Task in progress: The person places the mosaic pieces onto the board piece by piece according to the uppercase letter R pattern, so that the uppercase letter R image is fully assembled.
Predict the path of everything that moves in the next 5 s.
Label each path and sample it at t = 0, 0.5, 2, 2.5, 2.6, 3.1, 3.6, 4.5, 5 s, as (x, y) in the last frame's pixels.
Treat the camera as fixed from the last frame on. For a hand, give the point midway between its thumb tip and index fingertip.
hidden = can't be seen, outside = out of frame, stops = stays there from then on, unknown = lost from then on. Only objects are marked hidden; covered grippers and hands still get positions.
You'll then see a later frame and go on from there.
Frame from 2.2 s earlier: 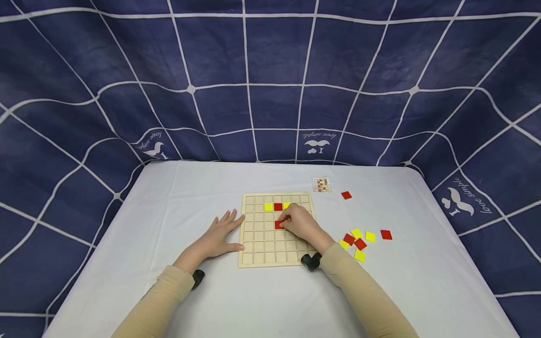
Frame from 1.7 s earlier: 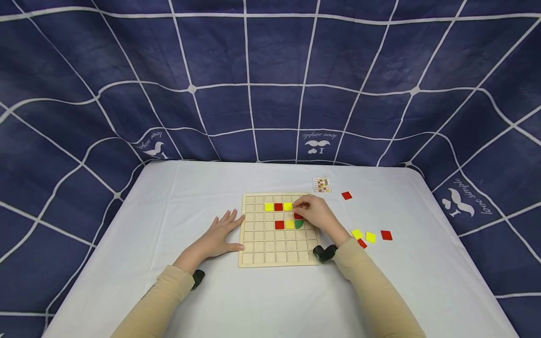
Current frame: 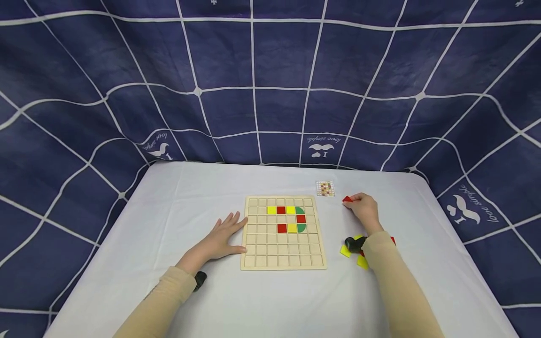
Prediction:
red square tile: (347, 199) (307, 201) (272, 219) stops
yellow square tile: (360, 239) (360, 239) (360, 239) (360, 239) (360, 239) (360, 239) (361, 237) (342, 224) (294, 223)
right hand: (347, 204) (306, 204) (274, 218) (322, 210) (334, 213) (356, 237) (356, 241) (342, 229) (294, 224)

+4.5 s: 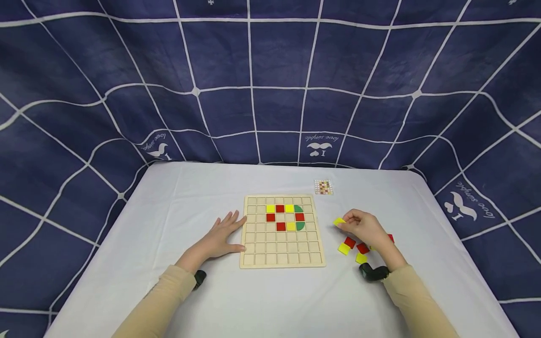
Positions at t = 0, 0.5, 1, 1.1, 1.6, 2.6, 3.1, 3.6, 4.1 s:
yellow square tile: (340, 222) (292, 221) (275, 224) (274, 224) (271, 227) stops
red square tile: (350, 242) (350, 242) (350, 242) (350, 242) (350, 242) (350, 242) (350, 240) (351, 240) (337, 231)
right hand: (340, 227) (292, 222) (272, 226) (271, 226) (268, 227) (329, 225) (347, 245) (348, 247) (338, 234)

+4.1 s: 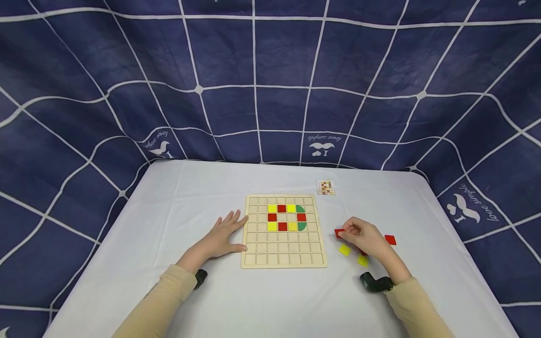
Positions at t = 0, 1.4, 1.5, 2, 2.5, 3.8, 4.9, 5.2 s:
red square tile: (340, 232) (273, 236) stops
yellow square tile: (345, 250) (345, 250) (345, 250) (345, 250) (345, 250) (339, 246) (272, 246) (272, 246)
right hand: (340, 235) (269, 238) (269, 238) (280, 232) (335, 236) (338, 251) (269, 248) (268, 249)

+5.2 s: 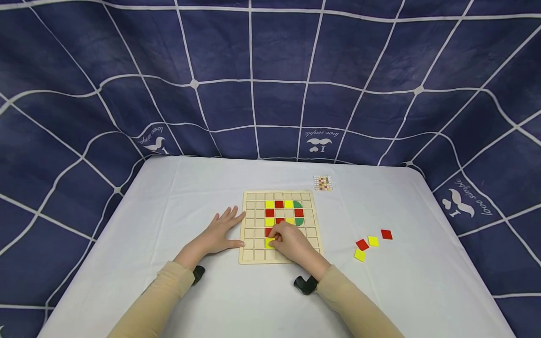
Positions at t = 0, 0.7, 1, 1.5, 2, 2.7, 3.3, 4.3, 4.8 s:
red square tile: (362, 244) (362, 244) (362, 244) (361, 243) (359, 241) (301, 234) (271, 252) stops
right hand: (265, 245) (308, 232) (346, 230) (361, 246) (356, 246) (298, 236) (267, 255) (287, 249) (352, 248)

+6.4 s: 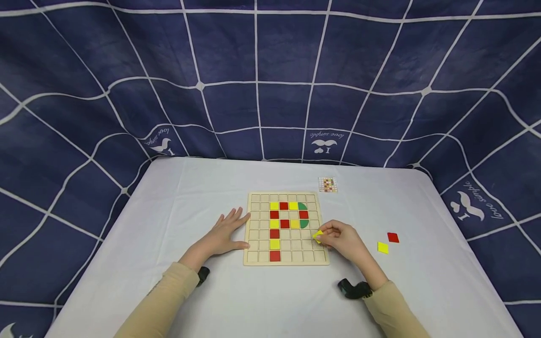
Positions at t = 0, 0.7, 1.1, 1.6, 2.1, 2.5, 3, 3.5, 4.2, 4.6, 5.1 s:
yellow square tile: (319, 236) (285, 231) stops
red square tile: (393, 238) (393, 238) (393, 238) (393, 238) (393, 238) (393, 238) (393, 233) (381, 226) (317, 230) (301, 239) (297, 244)
right hand: (317, 239) (283, 233) (282, 234) (290, 231) (357, 218) (393, 230) (392, 237) (379, 228) (316, 231) (299, 241) (292, 246)

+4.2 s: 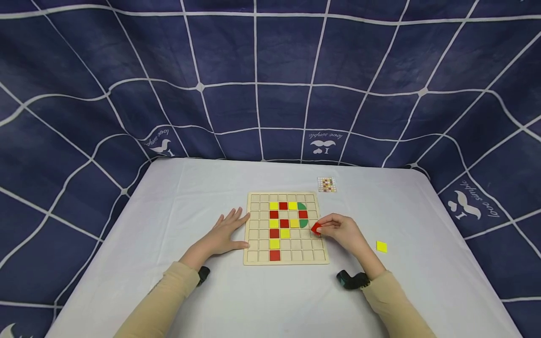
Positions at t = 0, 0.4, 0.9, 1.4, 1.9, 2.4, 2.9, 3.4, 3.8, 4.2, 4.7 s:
red square tile: (316, 229) (300, 239) (296, 243) stops
yellow square tile: (381, 247) (381, 247) (381, 247) (381, 247) (381, 247) (382, 245) (379, 244) (352, 231) (321, 237) (310, 249) hidden
right hand: (316, 230) (298, 240) (292, 245) (305, 238) (366, 233) (382, 249) (380, 248) (352, 236) (321, 241) (309, 251) unknown

